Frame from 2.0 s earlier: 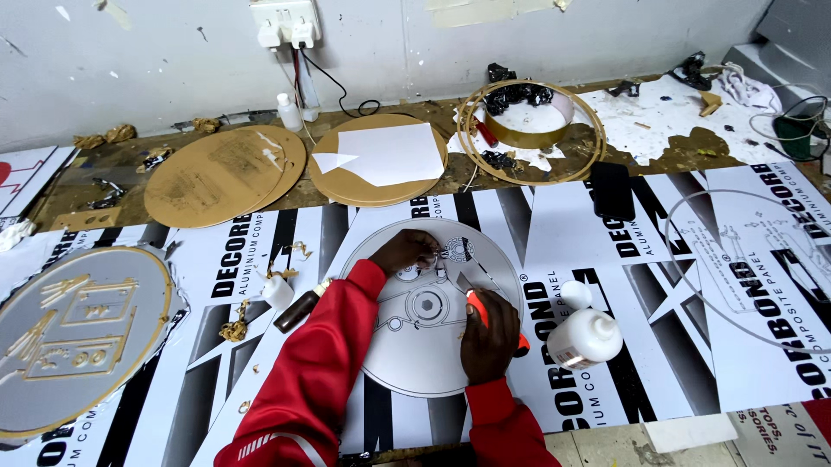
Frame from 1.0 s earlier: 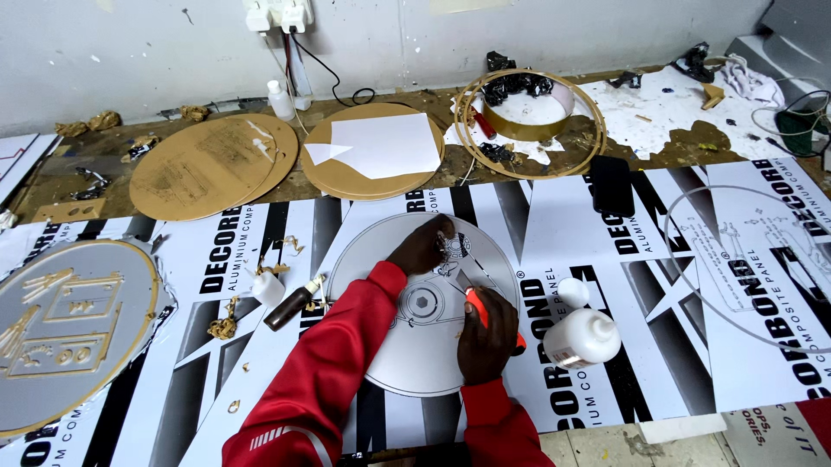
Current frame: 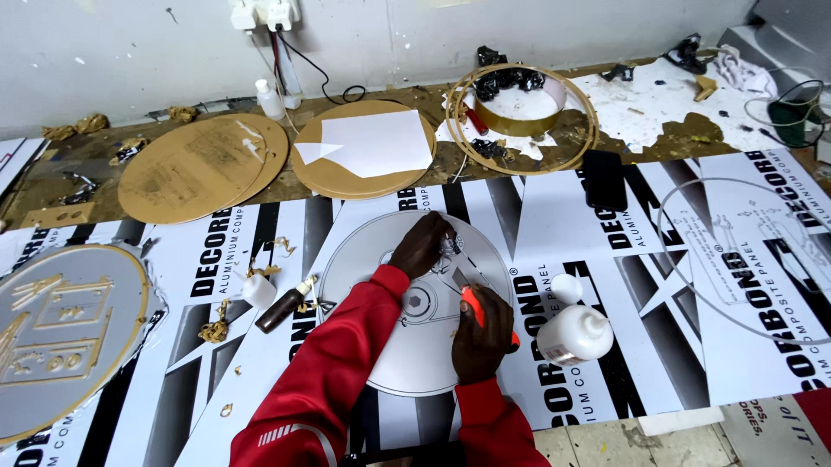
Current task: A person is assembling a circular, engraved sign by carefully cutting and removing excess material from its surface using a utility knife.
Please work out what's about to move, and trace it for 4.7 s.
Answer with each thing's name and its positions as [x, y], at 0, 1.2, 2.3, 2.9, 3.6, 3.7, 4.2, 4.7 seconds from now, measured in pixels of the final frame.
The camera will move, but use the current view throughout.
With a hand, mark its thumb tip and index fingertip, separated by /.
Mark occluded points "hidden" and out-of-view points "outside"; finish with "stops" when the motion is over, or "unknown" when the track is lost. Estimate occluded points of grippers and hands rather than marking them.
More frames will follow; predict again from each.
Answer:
orange utility knife: [474, 306] [498, 312] [515, 343] [520, 346] [523, 347] [523, 347] [519, 342] [506, 342]
small shiny gear-shaped cutouts: [449, 246] [447, 249] [485, 280] [480, 285] [473, 290] [476, 297] [442, 289] [424, 302]
left hand: [435, 247]/[452, 238] [448, 233]/[458, 241] [490, 258]/[490, 266] [481, 288]/[488, 286] [479, 288]/[474, 293] [471, 294]/[480, 297] [447, 267]/[456, 258] [405, 312]/[434, 294]
right hand: [466, 305]/[476, 290] [493, 315]/[508, 300] [518, 355]/[523, 327] [522, 357]/[528, 328] [524, 359]/[528, 331] [523, 357]/[529, 330] [519, 353]/[525, 326] [505, 353]/[511, 330]

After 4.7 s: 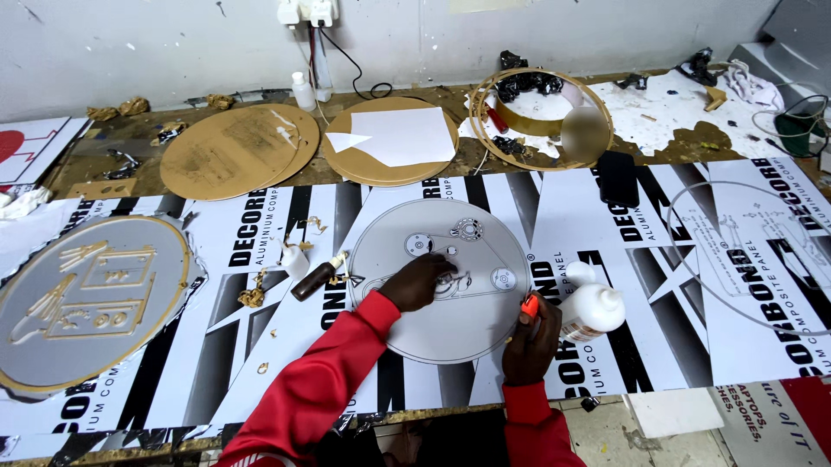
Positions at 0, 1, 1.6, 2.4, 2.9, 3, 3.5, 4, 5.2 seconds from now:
orange utility knife: [530, 307] [465, 284] [431, 298] [484, 291] [497, 291] [497, 290] [458, 303] [519, 276] [436, 307]
small shiny gear-shaped cutouts: [448, 279] hidden [415, 349] [418, 275] [420, 227] [429, 234] [433, 318] hidden hidden
left hand: [430, 288]/[457, 272] [442, 353]/[440, 312] [422, 337]/[430, 331] [413, 373]/[431, 372] [424, 210]/[433, 203] [424, 221]/[437, 216] [403, 304]/[414, 293] [416, 314]/[411, 288] [428, 323]/[419, 293]
right hand: [529, 316]/[534, 298] [459, 286]/[470, 271] [427, 305]/[433, 283] [484, 304]/[489, 286] [497, 303]/[503, 288] [497, 304]/[502, 288] [432, 311]/[439, 313] [499, 269]/[525, 243] [438, 318]/[445, 296]

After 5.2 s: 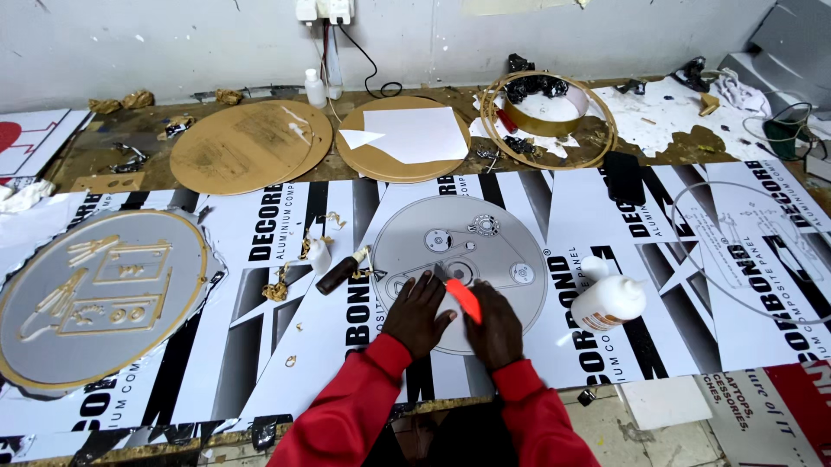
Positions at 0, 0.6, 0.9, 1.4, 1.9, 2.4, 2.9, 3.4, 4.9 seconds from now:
orange utility knife: [462, 298] [493, 299] [498, 298] [506, 289] [481, 301] [455, 312] stops
small dark brown bottle: [339, 274] [331, 270] [323, 266] stops
left hand: [458, 313]/[445, 284] [407, 282]/[386, 255] [383, 274]/[375, 245] [378, 276]/[373, 255] [366, 290]/[382, 277] [420, 291]/[429, 290] [420, 294]/[427, 295] [415, 296]/[433, 292] [417, 295]/[433, 291]
right hand: [464, 309]/[471, 287] [480, 307]/[484, 299] [484, 303]/[490, 291] [496, 300]/[507, 277] [474, 309]/[479, 281] [463, 326]/[452, 302] stops

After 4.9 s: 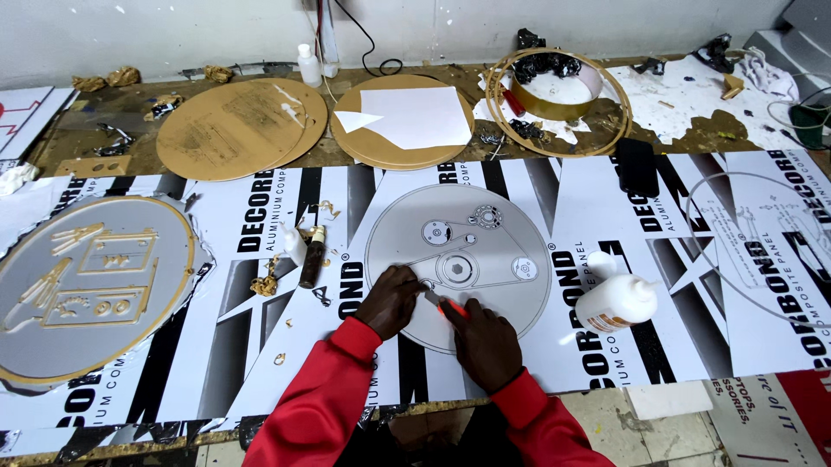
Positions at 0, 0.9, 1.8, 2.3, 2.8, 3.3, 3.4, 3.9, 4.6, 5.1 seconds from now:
orange utility knife: [451, 309] [444, 309] [448, 307] [445, 309] [444, 308] [456, 305] [459, 305] [468, 308] [479, 299] [480, 298]
small shiny gear-shaped cutouts: [426, 287] [427, 287] [428, 285] [428, 286] [427, 287] [428, 283] [430, 284] [432, 285] [450, 278] [453, 281]
left hand: [412, 294]/[429, 290] [412, 292]/[428, 288] [419, 290]/[422, 291] [418, 291]/[421, 295] [419, 290]/[427, 288] [425, 283]/[426, 280] [424, 283]/[424, 282] [426, 282]/[424, 281] [444, 275]/[452, 275] [445, 285]/[456, 282]
right hand: [462, 329]/[445, 299] [460, 326]/[445, 299] [452, 329]/[432, 297] [446, 316]/[431, 294] [444, 316]/[436, 294] [452, 310]/[445, 285] [454, 310]/[449, 285] [464, 314]/[455, 285] [479, 315]/[464, 289] [479, 317]/[462, 287]

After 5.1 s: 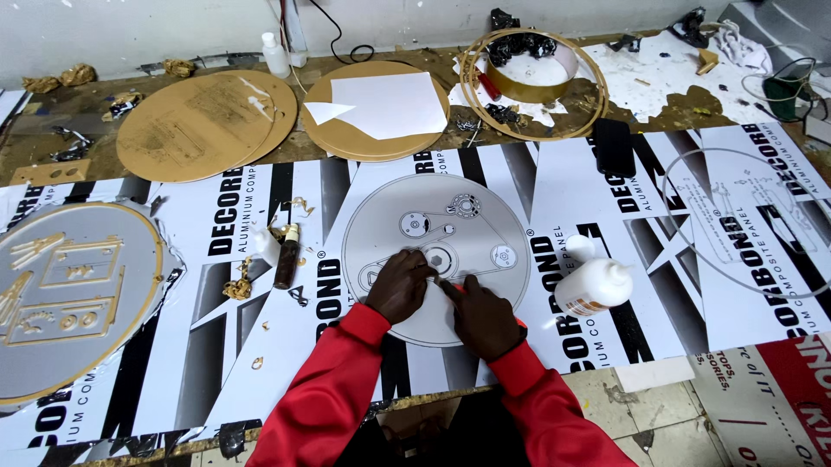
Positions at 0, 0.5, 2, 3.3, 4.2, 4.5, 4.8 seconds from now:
orange utility knife: [460, 292] [458, 289] [457, 294] [479, 282] stops
left hand: [424, 280]/[435, 277] [424, 271]/[434, 272] [418, 235]/[420, 236] [447, 266]/[451, 263] [450, 264]/[452, 266] [452, 268]/[454, 272] [447, 266]/[449, 266]
right hand: [459, 311]/[441, 281] [457, 310]/[442, 280] [461, 302]/[449, 277] [481, 288]/[472, 265] stops

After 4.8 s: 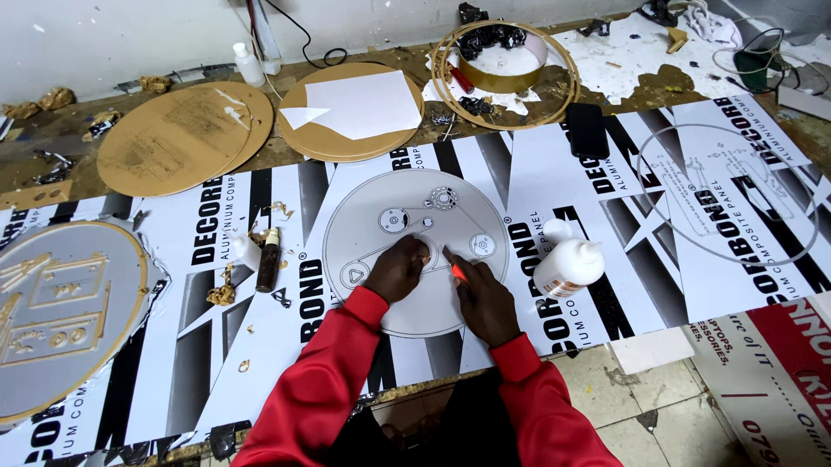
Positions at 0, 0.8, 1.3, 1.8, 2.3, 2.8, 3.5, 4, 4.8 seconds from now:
orange utility knife: [458, 274] [459, 274] [460, 273] [459, 274] [458, 277] [446, 278] [441, 269] stops
left hand: [425, 258]/[427, 258] [425, 261]/[429, 259] [427, 257]/[429, 257] [427, 258]/[429, 258] [417, 265]/[424, 257] [385, 245]/[384, 240] [395, 260]/[406, 251] [396, 262]/[411, 254] [398, 264]/[412, 255]
right hand: [457, 278]/[450, 253] [456, 278]/[448, 255] [457, 278]/[449, 255] [457, 278]/[449, 255] [456, 281]/[449, 257] [447, 286]/[435, 265] [445, 287]/[426, 265] stops

